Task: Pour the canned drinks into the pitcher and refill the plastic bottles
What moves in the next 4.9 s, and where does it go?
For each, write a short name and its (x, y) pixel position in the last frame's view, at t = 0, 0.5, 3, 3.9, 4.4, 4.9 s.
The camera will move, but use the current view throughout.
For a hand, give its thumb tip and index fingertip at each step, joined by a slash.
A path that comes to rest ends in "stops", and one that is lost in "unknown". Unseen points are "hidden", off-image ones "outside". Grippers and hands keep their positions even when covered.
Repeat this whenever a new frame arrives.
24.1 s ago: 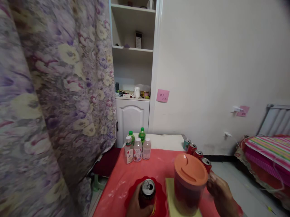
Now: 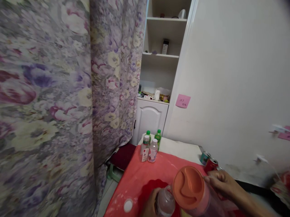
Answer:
pitcher with orange lid: (196, 196) (197, 197) (202, 198) stops
right hand: (203, 175)/(218, 188) (200, 175)/(216, 188) (200, 170)/(216, 182) stops

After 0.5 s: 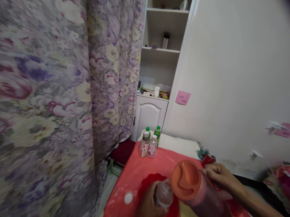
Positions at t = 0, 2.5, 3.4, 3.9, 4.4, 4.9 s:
pitcher with orange lid: (196, 190) (201, 190) (200, 190) (201, 190) (202, 190) (203, 190)
left hand: (164, 214)/(165, 184) (165, 208)/(164, 185) stops
right hand: (200, 169)/(214, 181) (200, 165)/(215, 175) stops

